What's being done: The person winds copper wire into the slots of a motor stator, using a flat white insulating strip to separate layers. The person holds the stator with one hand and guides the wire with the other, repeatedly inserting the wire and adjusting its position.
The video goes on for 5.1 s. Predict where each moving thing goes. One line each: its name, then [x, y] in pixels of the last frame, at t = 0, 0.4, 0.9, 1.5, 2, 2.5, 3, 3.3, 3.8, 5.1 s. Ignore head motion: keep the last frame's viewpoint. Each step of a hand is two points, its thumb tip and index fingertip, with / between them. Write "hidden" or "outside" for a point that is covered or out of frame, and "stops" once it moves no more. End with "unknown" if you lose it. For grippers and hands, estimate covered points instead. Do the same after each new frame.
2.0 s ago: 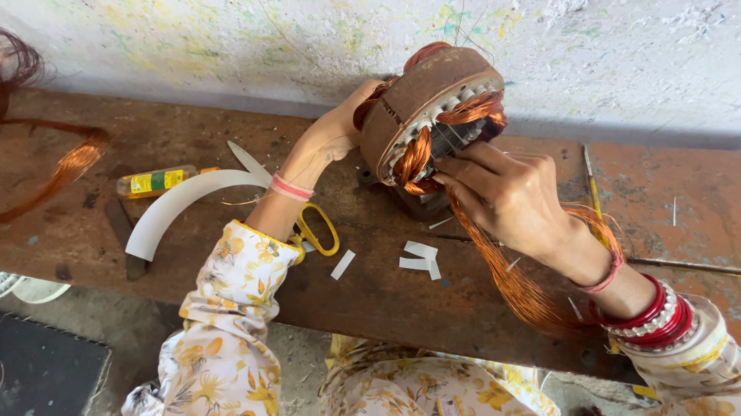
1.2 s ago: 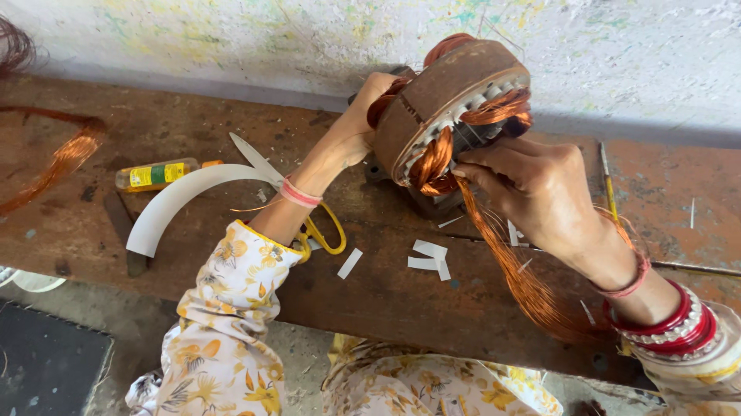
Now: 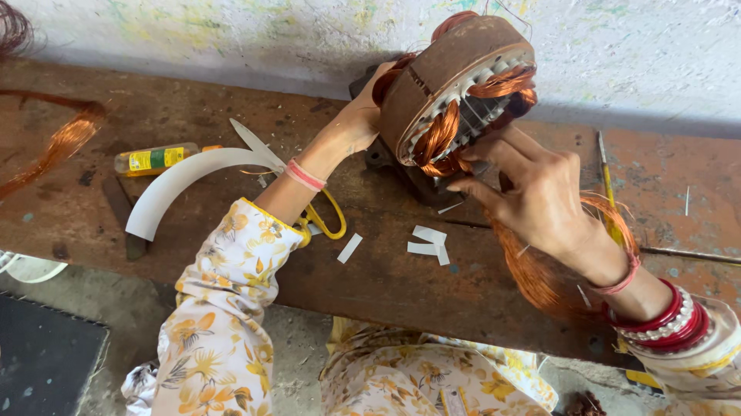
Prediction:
loose coil of copper wire: [529, 273] [531, 261] [531, 263] [531, 264] [529, 265] [526, 263] [524, 259] [524, 259] [522, 259] [530, 267]
left hand: [414, 114]/[415, 64] [421, 114]/[422, 57] [448, 236]/[452, 237] [448, 193]/[445, 190] [456, 209]/[449, 207] [463, 232]/[466, 220] [472, 233]/[486, 230] [468, 215]/[470, 207] [472, 220]/[501, 202] [392, 215]/[393, 219]
right hand: [461, 188]/[477, 159] [466, 182]/[480, 166] [470, 180]/[472, 158] [497, 164]/[463, 153] [485, 172]/[485, 161] [477, 174]/[474, 158] [473, 144]/[466, 127] [508, 170]/[489, 171] [485, 147]/[468, 140] [561, 132]/[548, 138]

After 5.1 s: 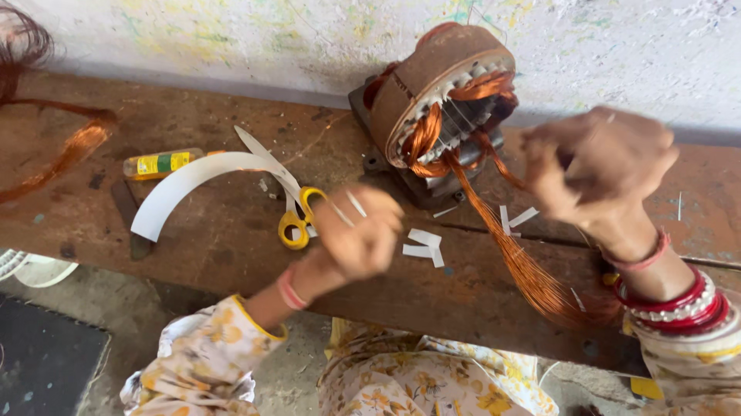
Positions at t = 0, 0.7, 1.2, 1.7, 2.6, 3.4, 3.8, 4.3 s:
round motor stator with copper windings: [442, 96] [427, 95] [430, 94] [435, 95] [439, 97] [440, 97] [445, 99] [447, 102]
left hand: [387, 217]/[388, 220] [393, 79]/[409, 78] [404, 72]/[412, 77] [419, 61]/[434, 66] [394, 63]/[402, 60] [425, 96]/[415, 93] [438, 96]/[441, 88] [432, 104]/[442, 86]
right hand: [547, 135]/[536, 141] [491, 167]/[516, 116] [483, 175]/[506, 129] [504, 160]/[504, 155] [503, 161]/[506, 162] [491, 163]/[495, 151] [505, 163]/[501, 166] [527, 180]/[522, 177]

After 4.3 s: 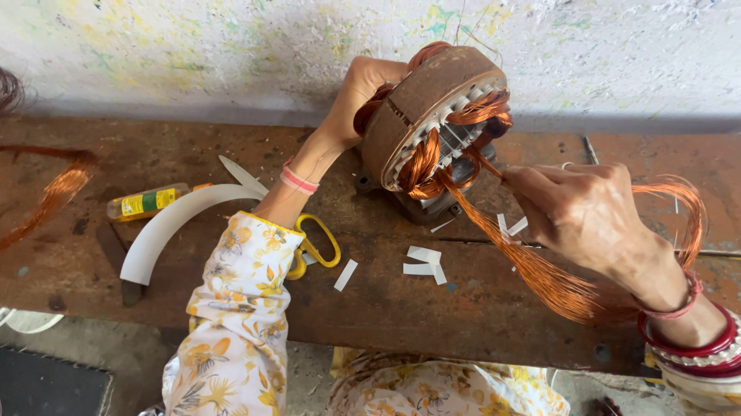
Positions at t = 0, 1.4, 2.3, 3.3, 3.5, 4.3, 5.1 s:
loose coil of copper wire: [528, 266] [523, 287] [517, 283] [523, 303] [521, 299] [523, 300] [517, 289]
left hand: [420, 120]/[429, 100] [422, 134]/[429, 103] [421, 138]/[422, 111] [398, 106]/[411, 82] [393, 100]/[409, 84] [381, 97]/[397, 80] [372, 78]/[394, 80]
right hand: [523, 187]/[518, 185] [505, 172]/[485, 148] [462, 145]/[466, 79] [452, 197]/[458, 163] [453, 190]/[447, 175] [444, 195]/[445, 171] [455, 189]/[466, 192]

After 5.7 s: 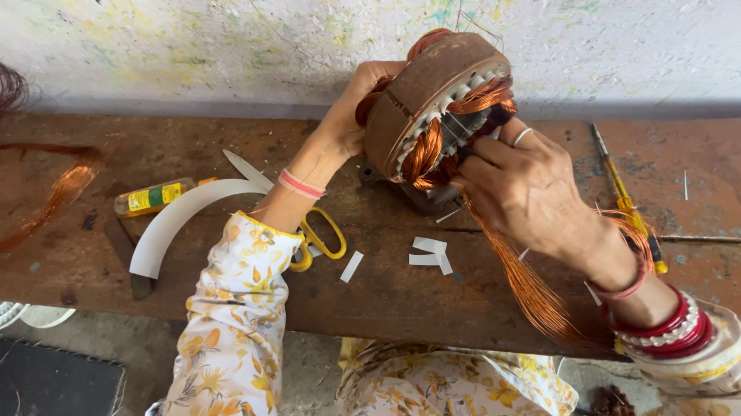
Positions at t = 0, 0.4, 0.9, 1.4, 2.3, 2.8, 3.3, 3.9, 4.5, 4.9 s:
left hand: [417, 90]/[434, 81] [378, 82]/[420, 80] [402, 108]/[424, 74] [410, 93]/[429, 72] [422, 120]/[419, 102] [415, 101]/[410, 98] [418, 107]/[423, 82] [423, 98]/[428, 91] [429, 99]/[429, 93] [432, 109]/[438, 84]
right hand: [457, 177]/[477, 180] [497, 193]/[478, 178] [480, 172]/[474, 175] [472, 168]/[466, 169] [502, 165]/[498, 148] [518, 172]/[507, 158] [519, 176]/[515, 146] [499, 159]/[496, 145] [509, 168]/[504, 162] [492, 157]/[500, 141]

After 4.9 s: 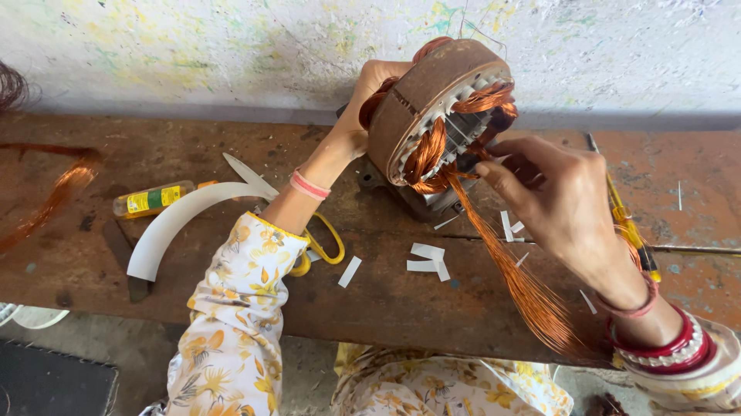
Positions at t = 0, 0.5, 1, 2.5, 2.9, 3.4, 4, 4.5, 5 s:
round motor stator with copper windings: [439, 111] [438, 115] [443, 108] [447, 110] [440, 111] [438, 112] [441, 109] [434, 111] [421, 114]
left hand: [430, 118]/[436, 95] [427, 115]/[431, 105] [427, 120]/[432, 95] [418, 127]/[411, 122] [418, 106]/[414, 82] [422, 109]/[426, 98] [420, 106]/[416, 95] [398, 127]/[401, 84] [373, 81]/[396, 80]
right hand: [489, 166]/[496, 151] [509, 171]/[489, 151] [489, 178]/[482, 169] [469, 182]/[466, 170] [484, 178]/[500, 153] [522, 169]/[518, 178] [524, 196]/[523, 164] [495, 165]/[500, 170] [493, 166]/[496, 170]

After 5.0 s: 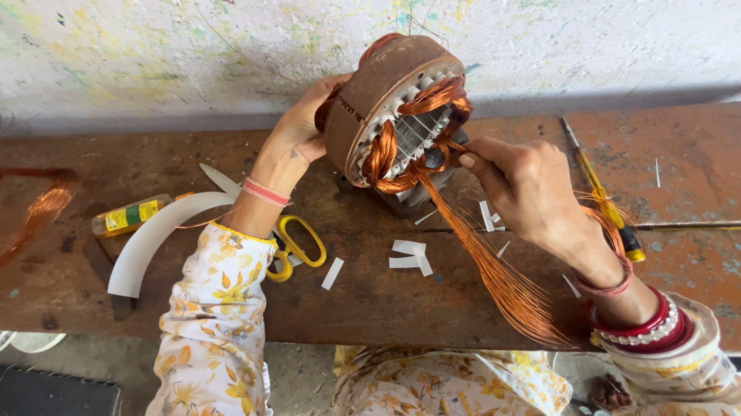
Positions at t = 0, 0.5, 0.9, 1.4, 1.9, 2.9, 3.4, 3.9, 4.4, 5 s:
round motor stator with copper windings: [395, 110] [390, 116] [396, 112] [404, 108] [429, 99] [414, 102] [413, 110] stops
loose coil of copper wire: [496, 281] [496, 278] [494, 274] [499, 276] [508, 269] [509, 269] [506, 266] [508, 273] [501, 277] [496, 271]
left hand: [343, 80]/[367, 77] [357, 132]/[351, 116] [363, 114]/[366, 83] [376, 81]/[390, 78] [329, 42]/[342, 52] [377, 121]/[376, 81] [361, 97]/[371, 92] [382, 132]/[377, 82] [381, 140]/[377, 85] [365, 90]/[385, 77]
right hand: [466, 157]/[469, 161] [467, 161]/[469, 163] [467, 160]/[474, 165] [470, 157]/[467, 153] [487, 150]/[479, 146] [464, 146]/[466, 147] [489, 157]/[487, 158] [531, 171]/[519, 156] [444, 142]/[455, 102] [444, 136]/[444, 118]

